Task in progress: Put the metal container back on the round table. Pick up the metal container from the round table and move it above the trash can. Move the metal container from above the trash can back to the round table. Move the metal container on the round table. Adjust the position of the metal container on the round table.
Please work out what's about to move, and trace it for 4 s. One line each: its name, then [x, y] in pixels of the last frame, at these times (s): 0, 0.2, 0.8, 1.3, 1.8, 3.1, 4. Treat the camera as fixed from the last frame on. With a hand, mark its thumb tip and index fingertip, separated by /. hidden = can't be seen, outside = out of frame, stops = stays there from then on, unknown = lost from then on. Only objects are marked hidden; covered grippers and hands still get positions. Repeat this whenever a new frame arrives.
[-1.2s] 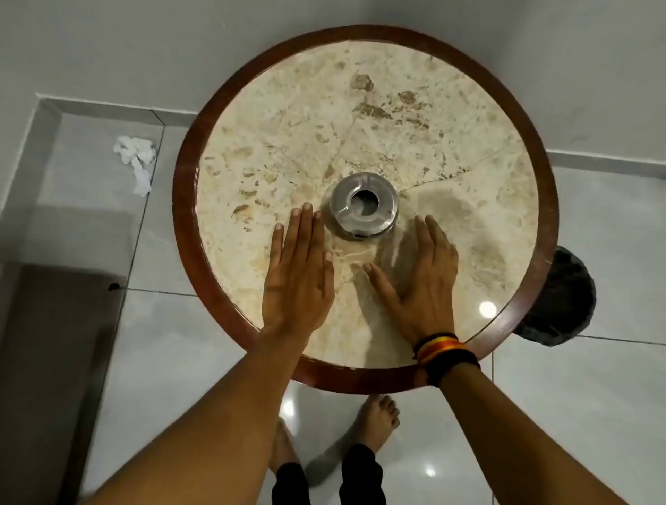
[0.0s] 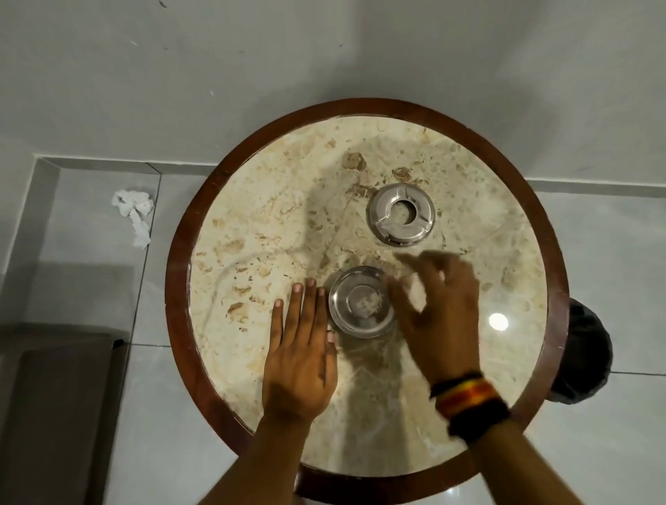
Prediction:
steel ashtray lid with center hole: [401, 214] [401, 214] [401, 214] [401, 214] [401, 214] [397, 214] [355, 309]
round steel ashtray bowl: [362, 302] [364, 301] [625, 312] [559, 369] [622, 342] [367, 312] hidden
right hand: [386, 283]/[399, 256] [357, 352]/[356, 339] [633, 354]/[628, 348] [558, 379]/[559, 385] [616, 366]/[608, 364] [375, 239]/[411, 177] [335, 336]/[355, 262]

